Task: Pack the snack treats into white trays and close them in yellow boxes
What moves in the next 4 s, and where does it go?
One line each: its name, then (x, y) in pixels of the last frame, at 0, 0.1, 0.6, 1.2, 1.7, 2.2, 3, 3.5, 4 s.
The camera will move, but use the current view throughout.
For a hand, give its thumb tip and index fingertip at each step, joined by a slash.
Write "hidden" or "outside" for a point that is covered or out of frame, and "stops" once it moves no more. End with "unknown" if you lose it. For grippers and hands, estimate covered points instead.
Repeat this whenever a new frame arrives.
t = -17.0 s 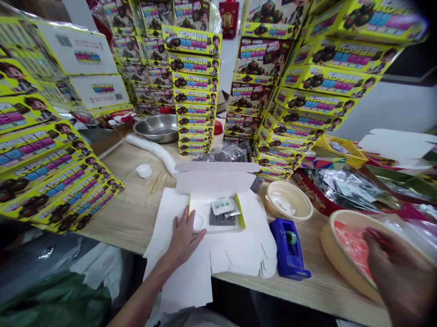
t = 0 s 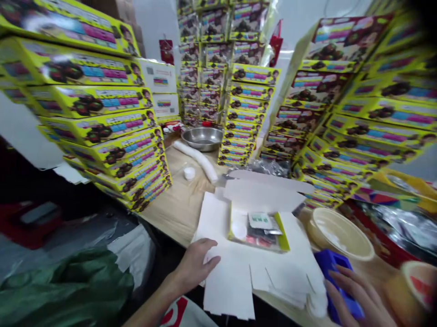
yellow snack box with white inside: (259, 227) (259, 227) (254, 222) (255, 220) (260, 221) (257, 223) (256, 230) (258, 217) (260, 216)
left hand: (216, 257)/(217, 246) (206, 240)/(208, 238) (186, 203)/(186, 204) (214, 206)/(209, 208) (235, 216)/(238, 213) (228, 194)/(218, 181) (232, 229)/(235, 209) (244, 210)/(243, 204) (246, 211)/(241, 202)
right hand: (331, 287)/(331, 277) (294, 246)/(296, 239) (276, 234)/(278, 236) (284, 230)/(280, 233) (291, 242)/(285, 238) (308, 221)/(309, 214) (281, 244)/(280, 227) (278, 234)/(281, 223) (306, 213)/(305, 218)

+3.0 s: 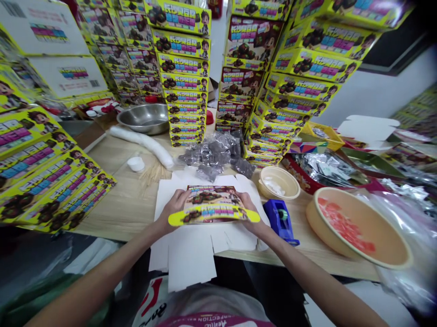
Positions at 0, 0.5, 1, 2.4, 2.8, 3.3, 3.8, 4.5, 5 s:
yellow snack box with white inside: (214, 205) (212, 194) (211, 193) (211, 194) (218, 192) (238, 202) (237, 201) (237, 209) (235, 200)
strip of clear tape: hidden hidden hidden hidden hidden hidden (298, 247) (253, 213) hidden
left hand: (191, 212)/(191, 192) (194, 193)/(195, 186) (198, 193)/(194, 184) (183, 184)/(188, 187) (202, 202)/(216, 187) (238, 202)/(248, 194) (238, 204)/(246, 195) (241, 213)/(248, 203) (250, 201)/(244, 195)
right hand: (235, 211)/(234, 196) (231, 204)/(234, 192) (249, 180)/(248, 184) (229, 200)/(230, 189) (226, 203)/(226, 178) (304, 238)/(296, 239) (302, 247)/(295, 250) (255, 209)/(253, 218) (268, 223)/(265, 220)

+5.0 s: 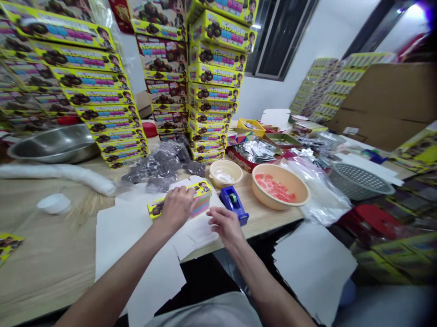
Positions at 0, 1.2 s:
left hand: (199, 197)/(194, 194) (167, 205)/(174, 196)
right hand: (215, 210)/(215, 209) (233, 226)/(231, 231)

